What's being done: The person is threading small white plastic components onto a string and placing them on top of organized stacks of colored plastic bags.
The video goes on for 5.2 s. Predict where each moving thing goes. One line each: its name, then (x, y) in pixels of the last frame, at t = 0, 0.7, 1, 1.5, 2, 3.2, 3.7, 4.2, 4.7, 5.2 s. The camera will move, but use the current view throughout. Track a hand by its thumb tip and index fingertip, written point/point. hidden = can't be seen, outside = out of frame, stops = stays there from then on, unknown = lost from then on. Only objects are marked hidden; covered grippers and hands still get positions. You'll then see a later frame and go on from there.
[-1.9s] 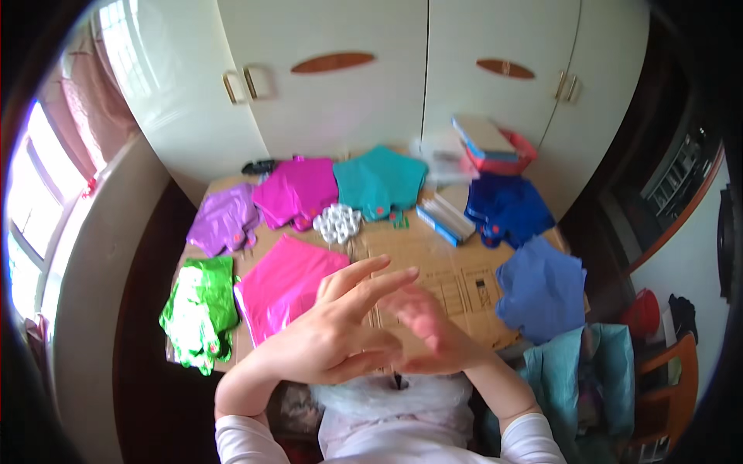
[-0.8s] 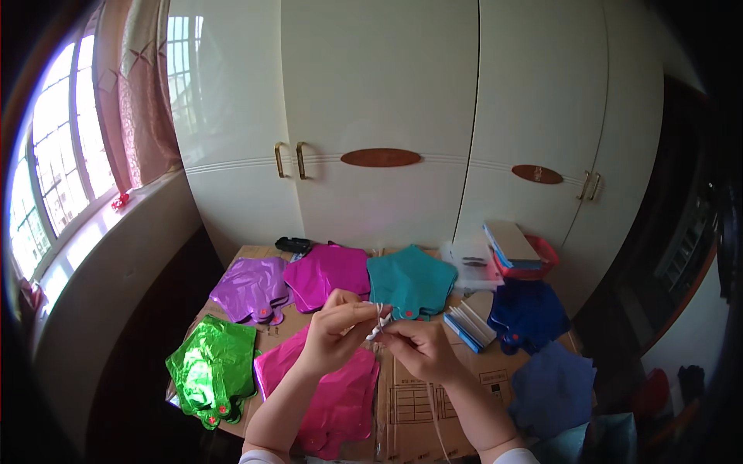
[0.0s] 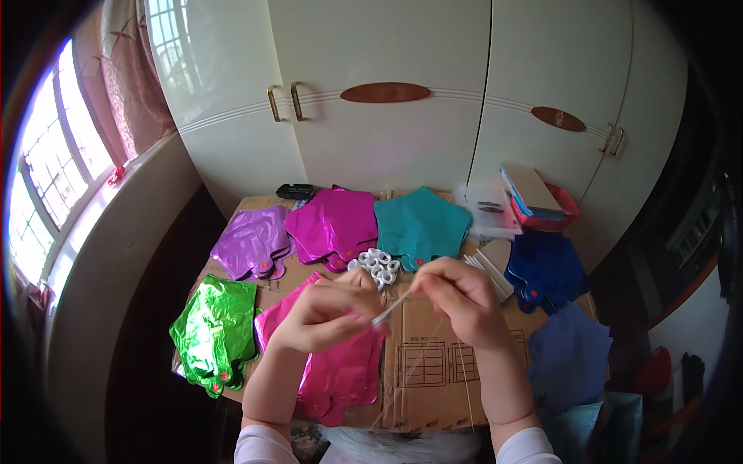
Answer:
white string wound into a coil: (378, 321) (349, 301) (380, 309) (346, 276) (363, 276) (316, 339) (200, 412) (80, 380) (231, 444) (320, 402)
left hand: (365, 330)/(378, 328) (330, 306)/(349, 309) (364, 298)/(376, 298) (345, 281)/(363, 279) (355, 278)/(369, 270) (310, 362)/(316, 347) (183, 403)/(192, 417) (76, 383)/(77, 376) (236, 455)/(222, 447) (299, 410)/(319, 408)
right hand: (415, 293)/(403, 298) (402, 287)/(396, 294) (410, 289)/(404, 298) (384, 304)/(383, 315) (383, 311)/(374, 330) (325, 398)/(328, 398) (363, 455)/(361, 446) (342, 424)/(339, 416) (300, 460)/(292, 414) (335, 402)/(334, 402)

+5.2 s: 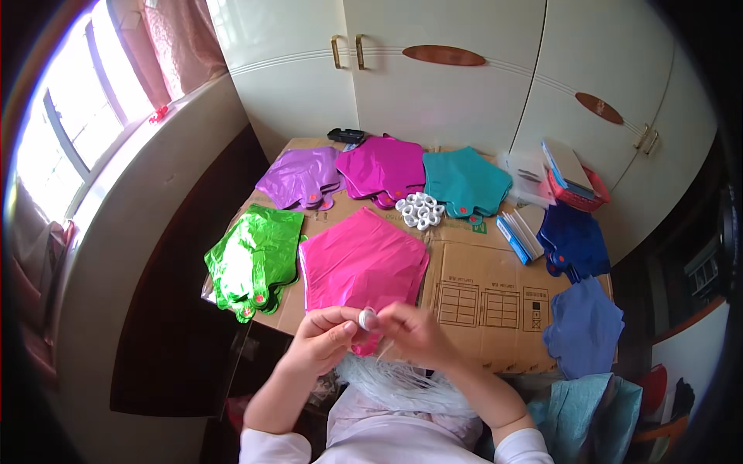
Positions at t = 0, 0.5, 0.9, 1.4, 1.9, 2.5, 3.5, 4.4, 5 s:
white string wound into a coil: (367, 318) (382, 334) (379, 340) (378, 328) (384, 328) (371, 325) (287, 369) (298, 375) (375, 424)
left hand: (348, 322)/(368, 321) (377, 343)/(385, 334) (371, 347)/(383, 345) (378, 341)/(386, 330) (378, 343)/(386, 327) (370, 335)/(373, 329) (270, 359)/(278, 371) (287, 381)/(301, 374) (389, 428)/(395, 425)
right hand: (380, 321)/(377, 323) (389, 357)/(390, 352) (392, 335)/(385, 334) (386, 335)/(377, 327) (389, 348)/(393, 339) (376, 355)/(376, 349) (367, 384)/(366, 378) (328, 418)/(323, 402) (416, 402)/(413, 404)

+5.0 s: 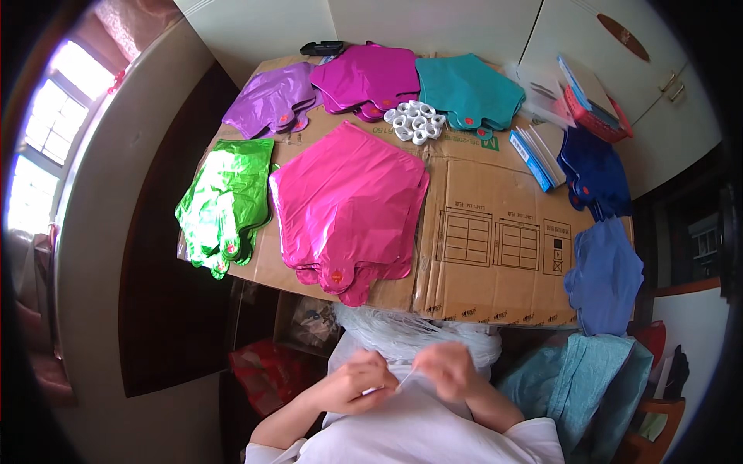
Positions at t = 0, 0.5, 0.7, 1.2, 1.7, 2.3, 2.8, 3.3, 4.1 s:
white string wound into a coil: (371, 391) (394, 348) (383, 363) (381, 380) (396, 352) (393, 339) (394, 349) (392, 349) (401, 370)
left hand: (388, 392)/(394, 390) (385, 368)/(394, 365) (376, 368)/(383, 370) (372, 386)/(377, 390) (387, 363)/(395, 357) (385, 350)/(399, 340) (393, 359)/(399, 353) (387, 357)/(395, 356) (392, 375)/(400, 374)
right hand: (418, 365)/(415, 366) (399, 379)/(398, 376) (394, 376)/(396, 374) (401, 371)/(401, 367) (404, 358)/(408, 355) (397, 354)/(406, 353) (398, 345)/(400, 340) (402, 358)/(401, 348) (404, 383)/(407, 366)

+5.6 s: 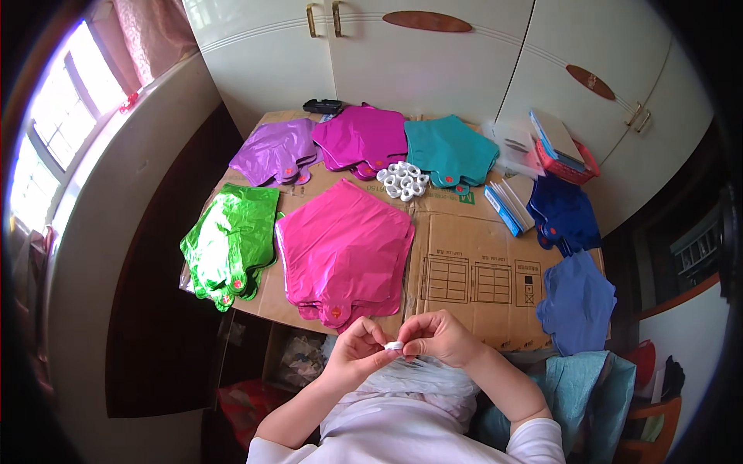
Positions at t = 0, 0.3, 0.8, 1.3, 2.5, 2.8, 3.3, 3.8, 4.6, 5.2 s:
white string wound into a coil: (394, 346) (390, 334) (386, 319) (384, 320) (424, 188) stops
left hand: (393, 354)/(378, 340) (390, 340)/(375, 329) (386, 325)/(382, 308) (384, 326)/(380, 310) (353, 333)/(350, 324) (355, 332)/(348, 324) (335, 359)/(336, 354) (335, 353)/(327, 351) (381, 367)/(383, 364) (399, 372)/(400, 366)
right hand: (405, 351)/(400, 342) (399, 337)/(399, 329) (395, 319)/(397, 311) (396, 320)/(397, 310) (430, 185)/(432, 183) (431, 186)/(428, 184) (423, 368)/(412, 360) (397, 357)/(401, 346) (410, 372)/(412, 369) (410, 370)/(414, 369)

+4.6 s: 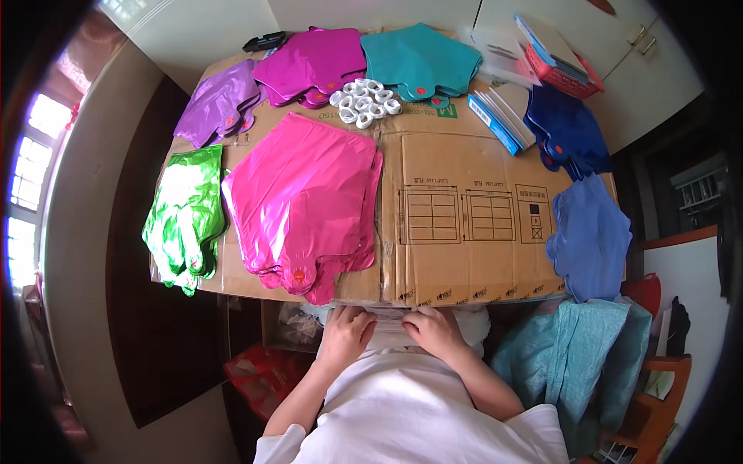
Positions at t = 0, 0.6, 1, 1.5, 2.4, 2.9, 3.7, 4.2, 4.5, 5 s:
white string wound into a coil: hidden hidden (396, 340) (123, 367) (356, 216) (327, 28) (322, 48) (295, 23) (299, 53) (294, 22)
left hand: (372, 323)/(374, 319) (394, 325)/(393, 318) (397, 343)/(394, 336) (107, 364)/(133, 387) (290, 208)/(321, 256) (224, 46)/(255, 23) (269, 33)/(325, 12) (265, 17)/(302, 9) (271, 41)/(311, 37) (292, 28)/(304, 41)
right hand: (406, 324)/(407, 321) (406, 322)/(410, 320) (405, 346)/(408, 343) (392, 375)/(396, 368) (450, 267)/(439, 285) (453, 45)/(443, 66) (397, 54)/(388, 66) (358, 95)/(347, 124) (364, 93)/(355, 123) (336, 113)/(320, 170)

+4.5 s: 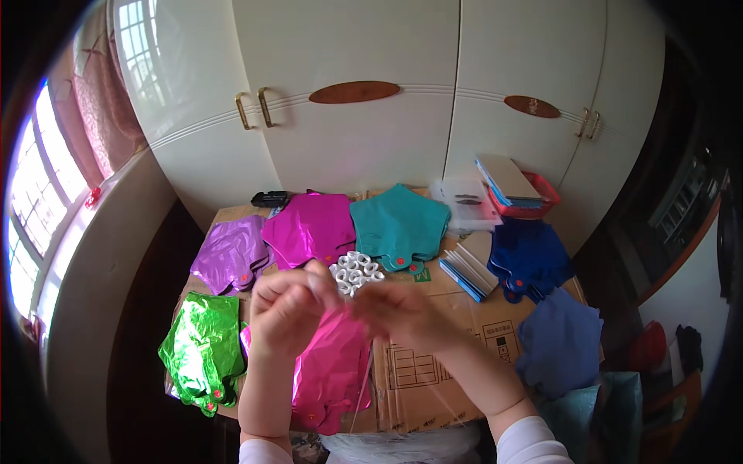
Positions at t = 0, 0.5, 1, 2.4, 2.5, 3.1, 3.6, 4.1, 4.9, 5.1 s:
white string wound into a coil: (316, 285) (310, 259) (328, 341) outside outside (302, 462) outside (110, 440) (153, 422) (136, 401)
left hand: (302, 288)/(326, 291) (310, 265)/(316, 268) (324, 332)/(333, 336) outside outside outside/(301, 462) outside (106, 449)/(105, 440) (142, 426)/(143, 416) (121, 405)/(123, 397)
right hand: (357, 306)/(352, 323) (342, 330)/(334, 360) (359, 325)/(359, 338) outside outside outside outside (340, 453)/(331, 442) outside outside

